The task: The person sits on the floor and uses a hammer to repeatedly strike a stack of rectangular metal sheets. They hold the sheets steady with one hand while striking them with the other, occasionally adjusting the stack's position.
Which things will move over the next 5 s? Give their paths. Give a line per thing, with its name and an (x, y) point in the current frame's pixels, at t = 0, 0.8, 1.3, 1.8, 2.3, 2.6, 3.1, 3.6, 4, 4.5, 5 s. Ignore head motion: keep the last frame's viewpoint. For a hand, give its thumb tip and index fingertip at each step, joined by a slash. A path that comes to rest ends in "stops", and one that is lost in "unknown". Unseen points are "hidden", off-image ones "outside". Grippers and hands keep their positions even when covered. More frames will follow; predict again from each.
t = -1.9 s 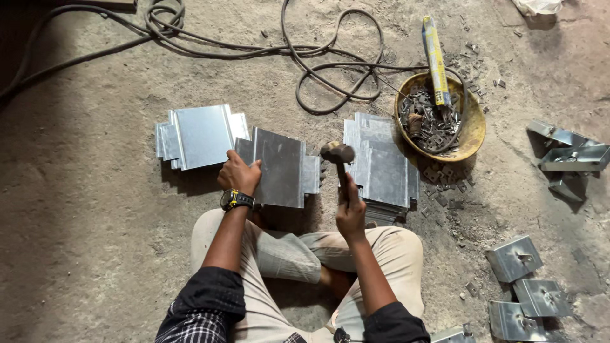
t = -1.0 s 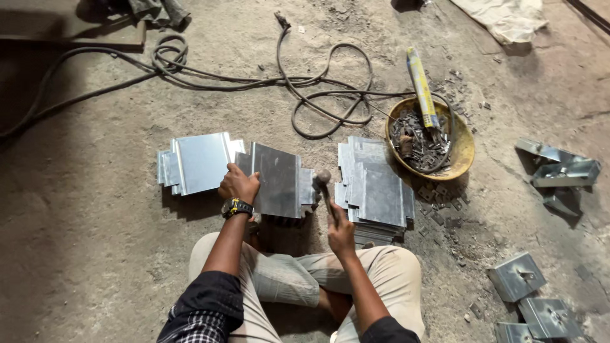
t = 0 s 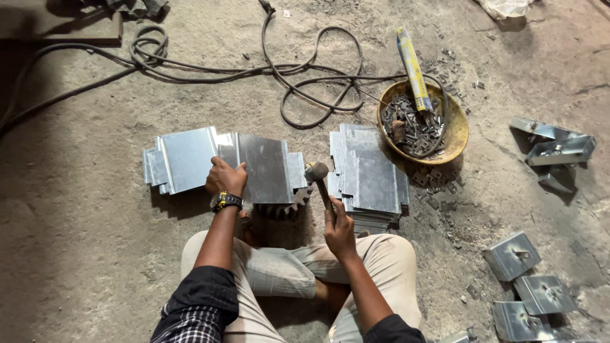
hammer with wooden handle: (320, 183) (320, 189) (316, 188) (320, 183) (335, 186) (348, 182) (351, 181) (323, 189) (328, 190) (304, 179) (288, 183)
metal sheet with side tabs: (262, 170) (264, 167) (266, 171) (267, 176) (264, 181) (279, 187) (303, 193) (272, 200) (286, 202) (294, 218) (293, 218)
left hand: (244, 165)/(220, 166) (246, 162)/(223, 164) (247, 168)/(224, 167) (247, 171)/(222, 172) (242, 179)/(219, 184) (281, 218)/(270, 221) (298, 179)/(286, 143) (251, 210)/(227, 206) (263, 199)/(243, 193) (269, 213)/(245, 207) (271, 213)/(252, 212)
right hand: (326, 211)/(326, 199) (327, 216)/(326, 206) (327, 211)/(327, 201) (327, 210)/(326, 202) (342, 212)/(341, 204) (350, 206)/(353, 199) (352, 210)/(355, 201) (329, 215)/(332, 205) (335, 216)/(337, 205) (316, 210)/(316, 197) (296, 207)/(296, 198)

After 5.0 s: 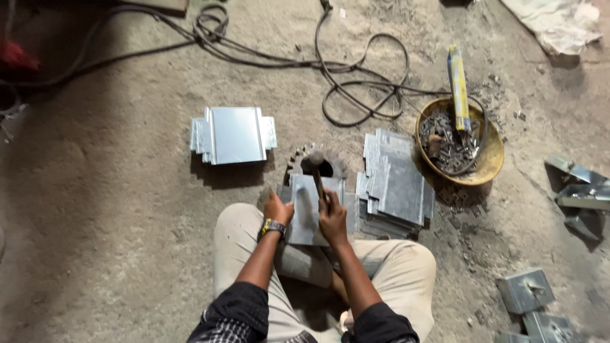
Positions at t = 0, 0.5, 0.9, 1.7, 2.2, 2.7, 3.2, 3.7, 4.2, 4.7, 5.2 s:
hammer with wooden handle: (316, 174) (357, 160) (446, 161) (480, 139) (389, 141) (347, 182) (441, 168) (473, 149) (384, 157) (343, 184) (459, 203)
metal sheet with side tabs: (313, 210) (304, 197) (304, 202) (304, 202) (306, 199) (306, 197) (306, 195) (307, 195) (308, 193) (309, 189) (310, 188)
left hand: (292, 201)/(274, 196) (279, 187)/(263, 179) (279, 192)/(262, 185) (279, 192)/(262, 185) (281, 191)/(264, 184) (281, 189)/(265, 184) (281, 186)/(263, 177) (282, 185)/(266, 180) (283, 185)/(267, 180) stops
right hand: (320, 199)/(321, 190) (362, 193)/(361, 184) (412, 191)/(422, 189) (432, 185)/(456, 171) (389, 181)/(395, 158) (349, 200)/(352, 186) (405, 192)/(419, 182) (430, 192)/(450, 178) (381, 192)/(387, 173) (346, 207)/(345, 211) (395, 201)/(398, 190)

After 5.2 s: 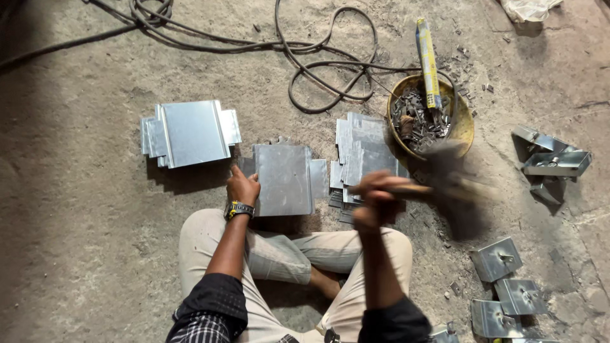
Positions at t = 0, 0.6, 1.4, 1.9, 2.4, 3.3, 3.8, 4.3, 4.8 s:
hammer with wooden handle: (434, 192) (454, 210) (347, 170) (481, 213) (394, 161) (349, 171) (431, 196) (378, 153) (331, 164)
metal sheet with side tabs: (284, 180) (282, 176) (283, 170) (279, 164) (280, 163) (279, 161) stops
left hand: (254, 175)/(237, 171) (254, 172)/(237, 169) (254, 165)/(239, 163) (251, 159)/(235, 157) (251, 159)/(236, 154) (251, 155)/(235, 152) (252, 155)/(236, 150) (253, 153)/(239, 150) (255, 153)/(242, 151)
right hand: (369, 195)/(372, 182) (384, 211)/(376, 198) (327, 191)/(327, 185) (411, 212)/(398, 200) (369, 192)/(356, 198) (334, 186)/(330, 186) (378, 208)/(364, 203) (361, 191)/(353, 197) (335, 191)/(329, 206)

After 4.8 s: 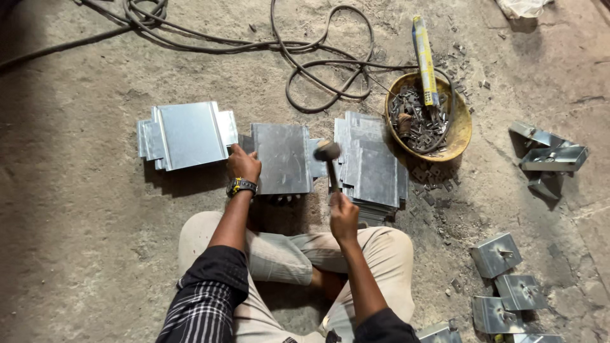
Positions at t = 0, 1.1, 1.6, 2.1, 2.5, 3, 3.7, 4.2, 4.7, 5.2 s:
hammer with wooden handle: (330, 164) (317, 176) (389, 196) (450, 204) (343, 161) (326, 171) (351, 168) (332, 177) (359, 166) (337, 168)
metal sheet with side tabs: (281, 159) (280, 152) (279, 148) (280, 143) (280, 144) (280, 142) (277, 142) (276, 143) (284, 177) (286, 181)
left hand: (253, 154)/(240, 152) (253, 146)/(238, 145) (252, 143)/(238, 143) (253, 138)/(238, 137) (252, 138)/(237, 138) (252, 136)/(237, 135) (250, 137)/(235, 136) (249, 139)/(233, 137) (254, 170)/(237, 167) (257, 176)/(240, 174)
right hand: (334, 191)/(328, 205) (321, 195)/(316, 196) (356, 200)/(350, 200) (394, 212)/(381, 206) (342, 193)/(338, 204) (332, 195)/(326, 213) (344, 205)/(342, 213) (334, 203)/(330, 215) (355, 200)/(346, 209) (338, 204)/(334, 211)

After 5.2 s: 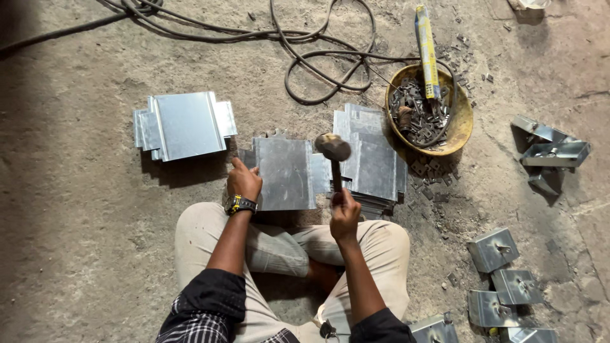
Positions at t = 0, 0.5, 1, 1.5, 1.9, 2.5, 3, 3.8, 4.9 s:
hammer with wooden handle: (335, 161) (335, 153) (348, 149) (332, 157) (332, 157) (325, 165) (316, 167) (336, 158) (318, 166)
metal sheet with side tabs: (284, 173) (283, 180) (282, 188) (280, 184) (281, 183) (279, 180) (280, 179) (279, 169) (279, 161)
left hand: (256, 168)/(238, 166) (254, 176)/(238, 172) (252, 181)/(235, 179) (251, 178)/(235, 176) (252, 176)/(236, 173) (251, 174)/(234, 170) (251, 173)/(235, 169) (249, 160)/(236, 158) (251, 152)/(237, 150)
right hand: (336, 197)/(332, 204) (336, 188)/(328, 197) (341, 182)/(334, 192) (332, 190)/(327, 199) (334, 187)/(330, 200) (328, 192)/(324, 199) (325, 192)/(322, 203) (338, 192)/(330, 199) (326, 190)/(323, 202)

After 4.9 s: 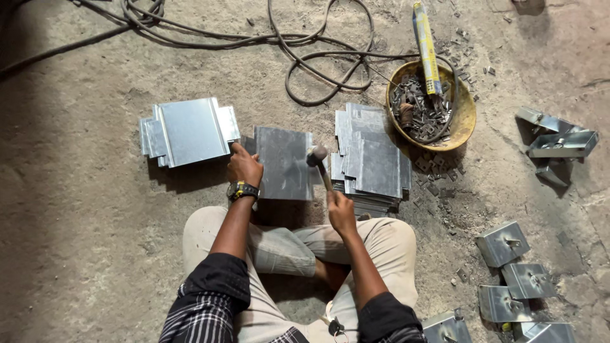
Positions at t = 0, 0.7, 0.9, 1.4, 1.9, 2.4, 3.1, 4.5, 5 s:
hammer with wooden handle: (321, 167) (328, 165) (316, 169) (337, 153) (321, 162) (327, 160) (318, 166) stops
metal sheet with side tabs: (283, 163) (279, 153) (279, 152) (267, 169) (267, 169) (268, 167) (266, 158) (267, 144) (266, 143)
left hand: (255, 155)/(241, 154) (252, 146)/(237, 144) (251, 146)/(236, 143) (241, 163)/(225, 157) (241, 160)/(225, 156) (241, 159)/(226, 155) (242, 151)/(227, 146) (243, 138)/(226, 131) (242, 133)/(229, 129)
right hand: (330, 190)/(328, 202) (333, 192)/(332, 204) (325, 193)/(325, 199) (337, 180)/(332, 189) (328, 185)/(328, 196) (333, 186)/(330, 199) (327, 190)/(326, 203) (332, 192)/(329, 200) (331, 196)/(327, 202)

